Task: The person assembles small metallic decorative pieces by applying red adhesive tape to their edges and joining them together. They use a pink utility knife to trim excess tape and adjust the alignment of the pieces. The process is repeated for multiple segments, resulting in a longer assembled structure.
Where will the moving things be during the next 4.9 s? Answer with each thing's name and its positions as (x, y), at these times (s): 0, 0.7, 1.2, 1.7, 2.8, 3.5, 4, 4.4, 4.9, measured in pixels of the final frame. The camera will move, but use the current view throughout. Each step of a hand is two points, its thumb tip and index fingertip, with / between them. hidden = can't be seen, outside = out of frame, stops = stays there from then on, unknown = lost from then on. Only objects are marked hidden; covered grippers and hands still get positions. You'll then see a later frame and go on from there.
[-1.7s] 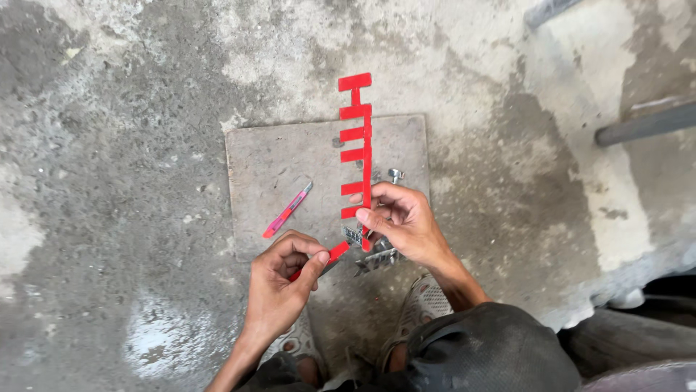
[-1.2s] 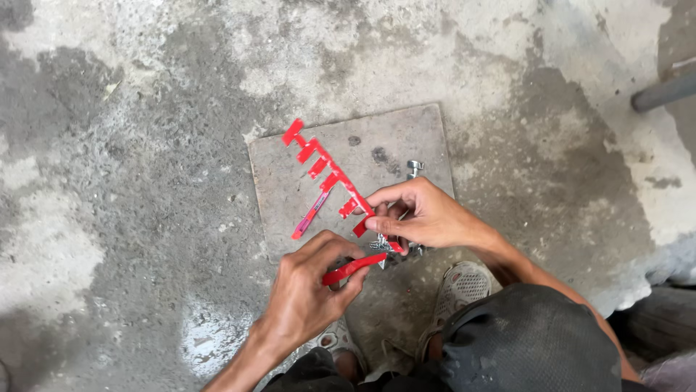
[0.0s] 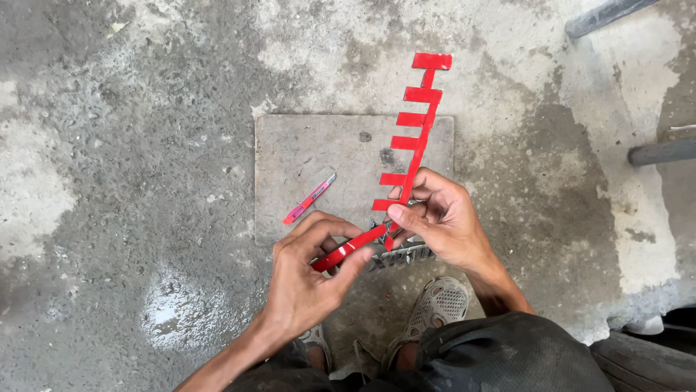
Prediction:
chrome letter emblem with red tape backing: (416, 150) (427, 158) (426, 155) (430, 156) (447, 149) (446, 153) (447, 151) (448, 151) (441, 145)
roll of red-backed adhesive tape: (332, 259) (331, 263) (332, 263) (335, 264) (342, 256) (346, 260) (346, 259) (346, 258) (322, 244)
left hand: (362, 250)/(356, 238) (360, 250)/(358, 249) (363, 252)/(363, 252) (365, 251)/(362, 253) (367, 253)/(361, 235) (370, 257)/(363, 238) (369, 256)/(358, 239) stops
right hand: (393, 209)/(393, 198) (398, 216)/(397, 204) (397, 216)/(397, 206) (402, 220)/(402, 208) (409, 210)/(411, 199) (409, 215)/(411, 203) (410, 215)/(409, 201) (409, 216)/(411, 202) (396, 235)/(402, 193)

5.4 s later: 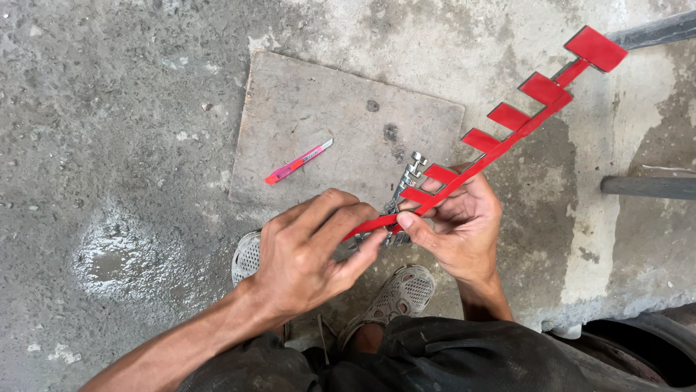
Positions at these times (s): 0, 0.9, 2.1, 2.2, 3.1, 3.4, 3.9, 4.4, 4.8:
chrome letter emblem with red tape backing: (502, 145) (487, 139) (473, 134) (470, 133) (388, 221) (355, 206) (337, 208) (330, 210) (332, 213)
roll of red-backed adhesive tape: (350, 232) (333, 233) (332, 234) (333, 233) (329, 133) (337, 127) (335, 133) stops
pink utility knife: (299, 162) (299, 162) (299, 162) (299, 162) hidden hidden (305, 160) (300, 188) (334, 179)
left hand: (379, 231)/(369, 214) (368, 227)/(369, 219) (368, 226)/(368, 219) (368, 223)/(366, 215) (328, 160)/(366, 139) (341, 146)/(374, 137) (309, 156)/(303, 141) (301, 192)/(306, 190) (336, 181)/(333, 166)
right hand: (405, 216)/(429, 182) (391, 222)/(413, 181) (400, 214)/(409, 181) (401, 212)/(408, 182) (364, 184)/(356, 166) (356, 182)/(341, 153) (347, 202)/(339, 169) (342, 194)/(341, 167) (341, 195)/(343, 167)

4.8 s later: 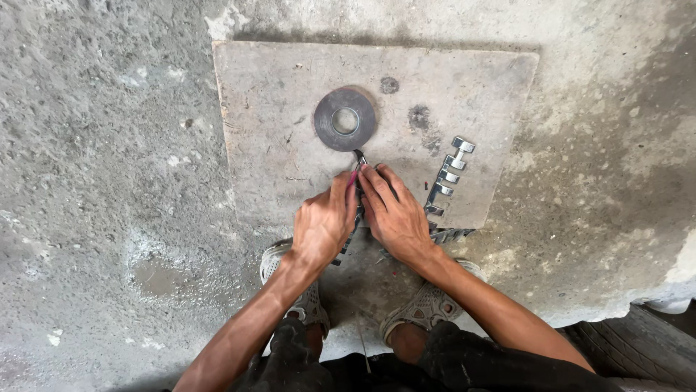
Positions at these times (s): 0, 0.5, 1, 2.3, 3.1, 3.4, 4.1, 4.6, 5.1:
chrome letter emblem with red tape backing: (355, 220) (362, 215) (364, 216) (347, 219) (353, 214) (356, 213) (376, 183) (379, 167) (389, 161)
roll of red-backed adhesive tape: (346, 120) (346, 120) (346, 120) (344, 120) (273, 136) stops
pink utility knife: (351, 180) (355, 177) (356, 175) (334, 163) (294, 214) (329, 240) (294, 222) (305, 220) (321, 209)
left hand: (354, 185)/(348, 165) (358, 183)/(352, 170) (362, 183)/(352, 172) (349, 158)/(344, 124) (312, 199)/(307, 190) (351, 239)/(338, 236) (306, 219)/(312, 213) (306, 224)/(304, 211) (325, 220)/(323, 200)
right hand: (363, 198)/(359, 166) (365, 201)/(359, 170) (366, 201)/(358, 170) (360, 196)/(354, 167) (361, 194)/(388, 172) (349, 198)/(382, 186) (351, 178)/(346, 163) (343, 177)/(343, 168) (340, 191)/(341, 190)

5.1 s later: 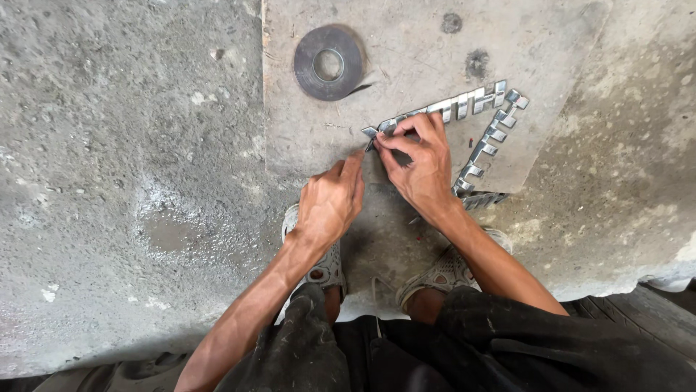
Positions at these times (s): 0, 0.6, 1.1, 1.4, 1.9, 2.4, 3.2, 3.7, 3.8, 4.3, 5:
chrome letter emblem with red tape backing: (437, 111) (436, 113) (436, 112) (437, 113) (436, 112) (435, 112) (437, 173) (463, 175) (464, 184) (554, 228) (651, 264)
pink utility knife: (360, 159) (363, 156) (365, 153) (362, 156) (361, 157) (320, 161) (331, 165) (328, 171) (331, 172) (449, 254) (520, 307)
left hand: (359, 174)/(359, 152) (358, 174)/(359, 148) (361, 179)/(363, 149) (359, 187)/(361, 157) (359, 188)/(358, 159) (324, 161)/(317, 142) (380, 183)/(382, 171) (392, 180)/(392, 172) (399, 181)/(399, 176) (430, 278)/(463, 201) (477, 328)/(548, 277)
right hand: (379, 142)/(382, 140) (377, 144)/(381, 143) (377, 144)/(380, 142) (377, 144)/(380, 143) (376, 145)/(381, 143) (379, 156)/(384, 113) (404, 190)/(394, 149) (416, 184)/(425, 142) (424, 188)/(428, 155) (518, 222)/(554, 217) (538, 280)/(594, 277)

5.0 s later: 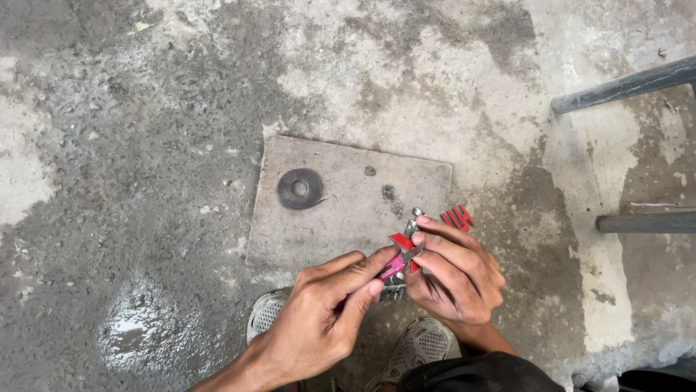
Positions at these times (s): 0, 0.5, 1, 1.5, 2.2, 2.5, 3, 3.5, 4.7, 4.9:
chrome letter emblem with red tape backing: (430, 232) (432, 234) (429, 235) (415, 235) (403, 240) (401, 242) (401, 245) (422, 236) (428, 229) (428, 230)
pink utility knife: (391, 267) (388, 269) (384, 268) (381, 260) (377, 259) (375, 259) (375, 260) (372, 254) stops
left hand: (376, 287)/(397, 246) (376, 289)/(394, 255) (375, 285)/(390, 256) (371, 279)/(384, 252) (366, 276)/(379, 248) (366, 275)/(378, 250) (367, 277)/(377, 250) (364, 272)/(374, 247) stops
right hand: (399, 256)/(419, 248) (403, 254)/(421, 248) (407, 250)/(416, 243) (403, 239)/(409, 236) (398, 237)/(405, 234) (395, 240)/(404, 237) (395, 243)/(403, 238) (393, 239)/(396, 235) stops

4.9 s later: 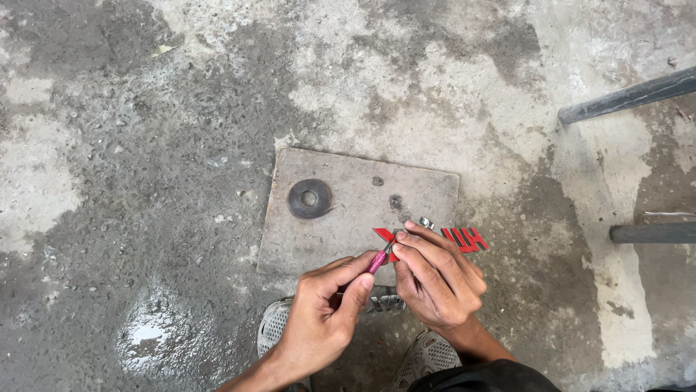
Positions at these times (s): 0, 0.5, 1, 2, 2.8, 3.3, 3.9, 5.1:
chrome letter emblem with red tape backing: (433, 240) (403, 246) (359, 294) (359, 324) (365, 324) (355, 308) (375, 310) (363, 284)
pink utility knife: (376, 262) (334, 253) (337, 247) (346, 271) (350, 271) (321, 249) (317, 241) (323, 262)
left hand: (371, 279)/(380, 254) (364, 261)/(365, 238) (369, 259)/(371, 257) (376, 292)/(378, 294) (377, 290)/(376, 296) (354, 262)/(357, 265) (349, 248)/(354, 248) (363, 264)/(361, 257)
right hand: (396, 245)/(398, 241) (393, 246)/(407, 247) (391, 268)/(389, 258) (394, 300)/(389, 280) (405, 306)/(399, 291) (395, 270)/(391, 270) (380, 270)/(378, 266) (381, 276)/(380, 262)

